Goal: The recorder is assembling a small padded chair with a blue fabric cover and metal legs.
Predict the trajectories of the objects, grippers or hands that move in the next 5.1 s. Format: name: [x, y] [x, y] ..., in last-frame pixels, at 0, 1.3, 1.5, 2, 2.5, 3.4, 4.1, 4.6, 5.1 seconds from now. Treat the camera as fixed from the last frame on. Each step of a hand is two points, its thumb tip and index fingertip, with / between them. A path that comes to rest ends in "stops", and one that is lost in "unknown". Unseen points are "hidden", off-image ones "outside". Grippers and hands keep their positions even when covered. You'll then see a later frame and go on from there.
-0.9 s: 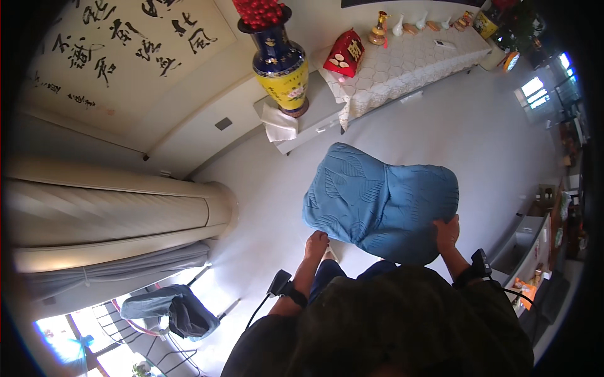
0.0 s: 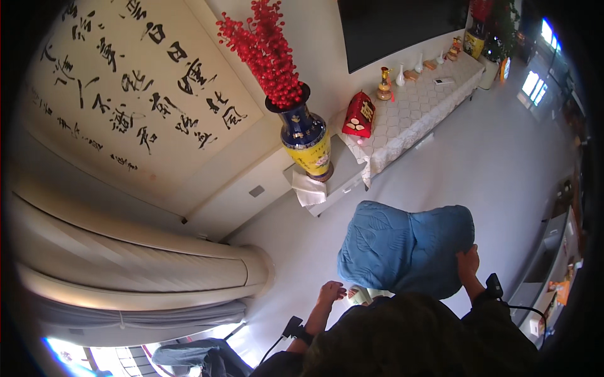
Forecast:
blue fabric-covered padded chair: [408, 249] [404, 250] [403, 246] [400, 268] [404, 266] [402, 267] [401, 270] [402, 266] [403, 260]
white cloth: [309, 189] [309, 189] [309, 189] [309, 189] [309, 189] [309, 189] [312, 193] [316, 210] [325, 221]
left hand: [337, 285]/[340, 286] [283, 247]/[282, 250] [282, 244]/[283, 245] [292, 239]/[293, 241] [292, 221]/[293, 223] [303, 214]/[305, 211] [312, 205]/[312, 201] [312, 210]/[309, 208] [325, 209]/[322, 215]
right hand: [461, 253]/[469, 250] [466, 259]/[477, 257] [463, 257]/[473, 257] [452, 309]/[460, 311] [445, 313]/[453, 318] [451, 317]/[456, 323] [450, 324]/[458, 329] [449, 319]/[454, 324] [445, 309]/[455, 313]

